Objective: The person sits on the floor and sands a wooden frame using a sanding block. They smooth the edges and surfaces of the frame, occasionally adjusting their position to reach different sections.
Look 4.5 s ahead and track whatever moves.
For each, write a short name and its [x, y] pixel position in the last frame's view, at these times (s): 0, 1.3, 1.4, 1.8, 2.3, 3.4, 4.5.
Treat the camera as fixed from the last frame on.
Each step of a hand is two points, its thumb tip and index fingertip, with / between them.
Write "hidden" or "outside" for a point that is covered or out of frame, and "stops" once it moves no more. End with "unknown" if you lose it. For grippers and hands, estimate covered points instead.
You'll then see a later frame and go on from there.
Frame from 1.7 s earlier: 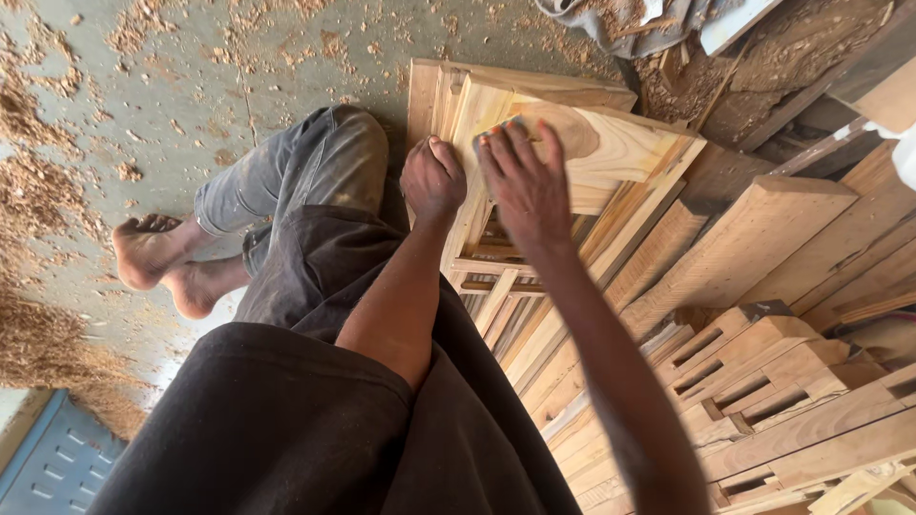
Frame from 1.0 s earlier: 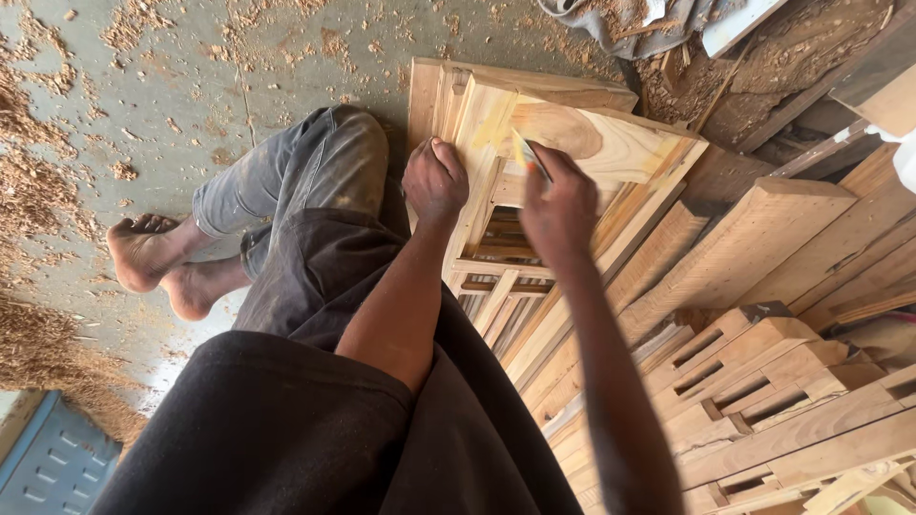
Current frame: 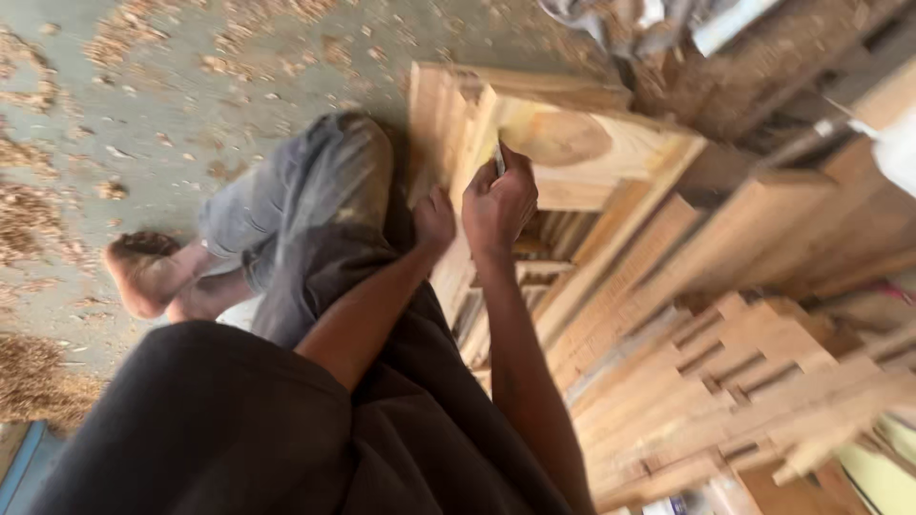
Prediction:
metal scraper with yellow putty: [501, 156] [501, 183] [500, 209] [580, 276] [558, 292] [585, 143] [599, 146]
left hand: [438, 190]/[442, 210] [442, 185]/[440, 208] [444, 184]/[443, 210] [462, 151]/[461, 174] [455, 141]/[460, 157] [461, 133]/[458, 147] [461, 138]/[466, 157]
right hand: [485, 174]/[491, 163] [511, 207]/[498, 173] [512, 219]/[497, 192] [583, 278]/[580, 266] [557, 292]/[559, 282] [573, 155]/[591, 127] [601, 161]/[605, 131]

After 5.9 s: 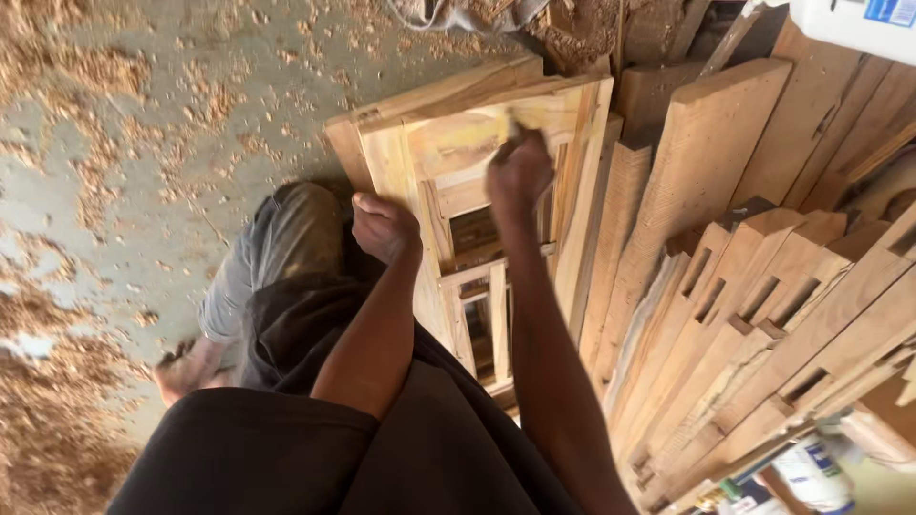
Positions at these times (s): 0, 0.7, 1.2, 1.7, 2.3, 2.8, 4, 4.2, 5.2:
metal scraper with yellow putty: [514, 136] [521, 395] [398, 461] [425, 432] [424, 373] [429, 343] [434, 324] [450, 323] [445, 327]
wooden frame with crossbars: [498, 298] [498, 298] [498, 298] [498, 298] [494, 330] [489, 330] [490, 309] [495, 311] [501, 313]
left hand: [362, 197]/[380, 210] [338, 217]/[341, 224] [352, 266]/[340, 270] [389, 380]/[407, 354] [436, 256]/[446, 241] [448, 241]/[456, 226] [456, 221]/[459, 202] [458, 222]/[464, 204] [462, 219]/[468, 205]
right hand: [518, 144]/[518, 127] [509, 397]/[520, 382] [404, 459]/[402, 449] [421, 431]/[434, 428] [415, 377]/[427, 372] [423, 352]/[428, 340] [441, 335]/[436, 320] [449, 324]/[441, 323] [443, 334]/[451, 320]

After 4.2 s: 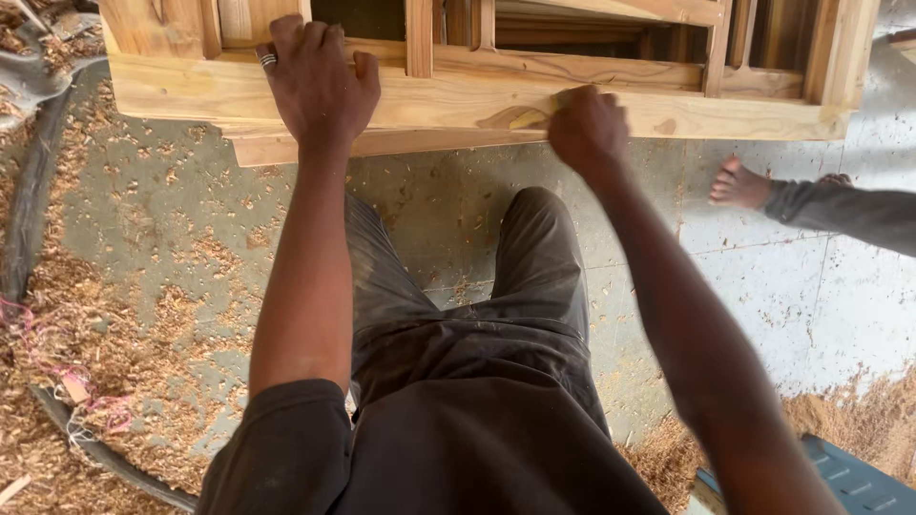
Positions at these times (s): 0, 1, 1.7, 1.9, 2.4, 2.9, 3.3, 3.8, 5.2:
metal scraper with yellow putty: [561, 106] [542, 125] [546, 132] [642, 106] [695, 201] [664, 139] [661, 132] [709, 134] [698, 58]
wooden frame with crossbars: [551, 6] outside [540, 4] outside [523, 19] [514, 19] outside [537, 21] [524, 31]
left hand: [356, 56]/[333, 35] [347, 48]/[332, 30] [344, 56]/[325, 37] [344, 53]/[327, 40] [324, 65]/[319, 50] [340, 68]/[333, 55] [338, 72]/[328, 54] [341, 84]/[330, 71] [349, 72]/[346, 79]
right hand: [561, 109]/[557, 121] [557, 132]/[534, 109] [569, 116]/[536, 129] [633, 114]/[612, 110] [680, 210]/[713, 183] [651, 158]/[667, 123] [656, 182]/[655, 143] [718, 150]/[707, 126] [703, 73]/[703, 45]

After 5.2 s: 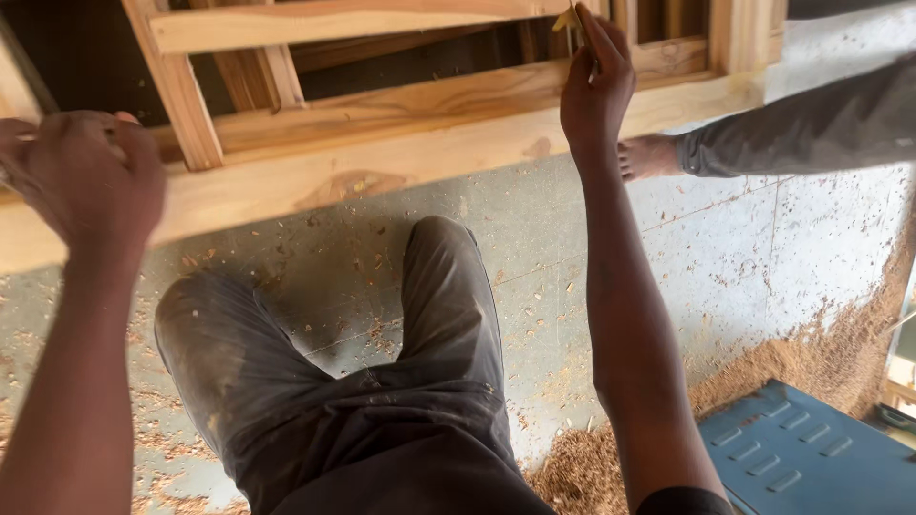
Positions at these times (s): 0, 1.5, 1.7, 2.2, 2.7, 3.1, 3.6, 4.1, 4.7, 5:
metal scraper with yellow putty: [580, 34] [504, 19] [582, 24] [492, 1] [349, 21] [455, 64] outside outside [460, 37] [509, 71]
wooden frame with crossbars: [358, 17] [374, 39] [374, 41] [363, 14] [362, 25] [321, 7] outside [328, 14] [340, 21] [347, 20]
left hand: [120, 157]/[127, 158] [116, 120]/[119, 115] [121, 118]/[125, 115] [107, 99]/[109, 98] [96, 100]/[100, 100] [77, 99]/[85, 101] [69, 95]/[84, 104] [74, 110]/[91, 115] [75, 106]/[90, 103] [79, 103]/[92, 99]
right hand: [589, 54]/[584, 17] [502, 45]/[492, 12] [590, 34]/[584, 12] [499, 10]/outside [352, 40]/[341, 10] [475, 62]/[470, 53] outside outside [458, 33]/outside [510, 71]/[508, 62]

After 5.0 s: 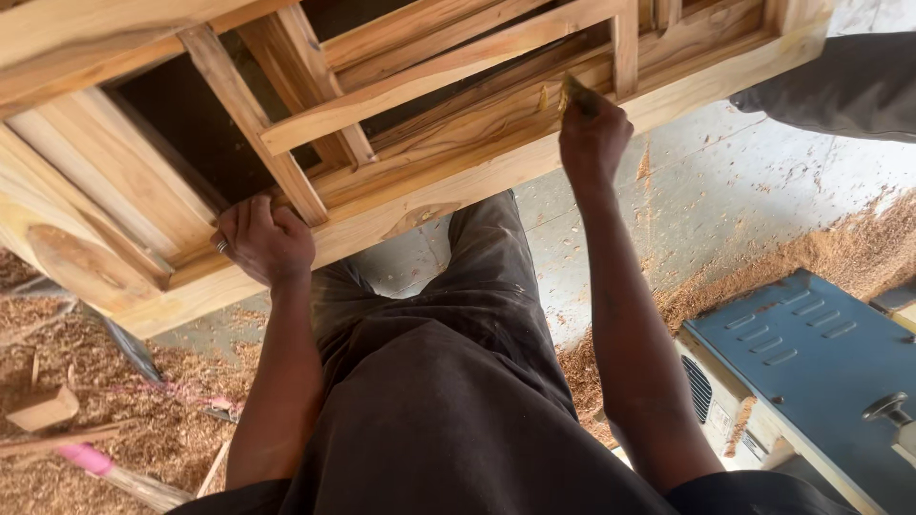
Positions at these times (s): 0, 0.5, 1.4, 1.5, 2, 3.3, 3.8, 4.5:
metal scraper with yellow putty: [578, 96] [561, 95] [616, 104] [634, 112] [623, 202] [613, 216] [617, 220] [608, 221]
wooden frame with crossbars: [429, 74] [438, 68] [445, 71] [446, 73] [405, 11] [386, 57] [383, 66] [365, 65]
left hand: [271, 205]/[274, 197] [276, 203]/[277, 194] [288, 191]/[287, 183] [289, 192]/[284, 182] [451, 97]/[451, 59] [402, 147]/[407, 120] [403, 151]/[395, 145] [404, 160]/[400, 133]
right hand: [579, 98]/[577, 85] [562, 104]/[559, 86] [615, 102]/[617, 84] [636, 113]/[635, 96] [638, 201]/[632, 188] [624, 212]/[617, 202] [623, 214]/[615, 201] [613, 214]/[605, 203]

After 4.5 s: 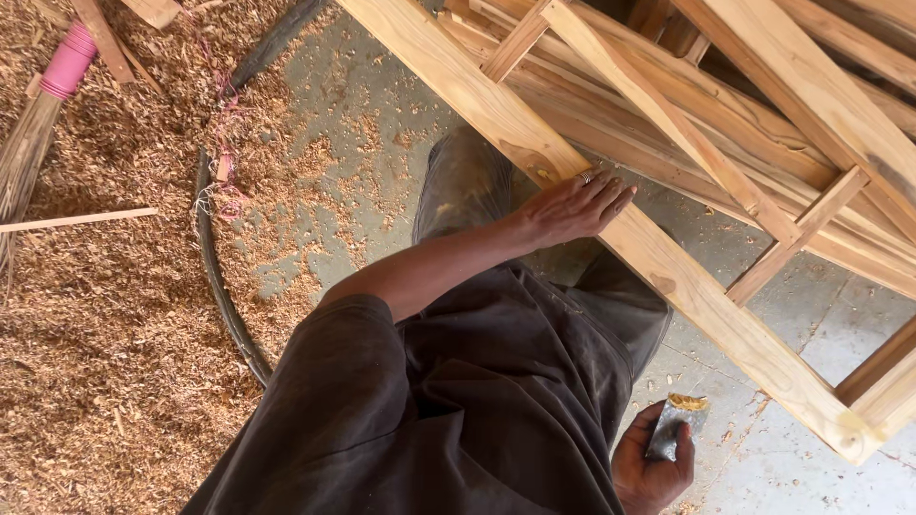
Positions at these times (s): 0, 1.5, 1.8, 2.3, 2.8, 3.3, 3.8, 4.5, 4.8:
metal scraper with yellow putty: [677, 428] [699, 435] [718, 447] [746, 471] [850, 419] [858, 418] [825, 423] [822, 406] [838, 393]
wooden frame with crossbars: [673, 122] [689, 151] [664, 136] [639, 134] [679, 130] [662, 129] [661, 123] stops
left hand: [599, 204]/[629, 184] [418, 165]/[390, 162] [440, 173]/[446, 119] [412, 171]/[415, 128] [564, 240]/[609, 189] [585, 241]/[632, 201] [584, 243]/[631, 197] [588, 242]/[640, 203] [583, 247]/[633, 204]
right hand: [690, 426]/[688, 412] [718, 454]/[715, 435] [737, 464]/[735, 447] [765, 476]/[765, 460] [856, 432]/[855, 408] [868, 433]/[848, 406] [841, 444]/[811, 412] [838, 425]/[834, 396] [844, 409]/[849, 393]

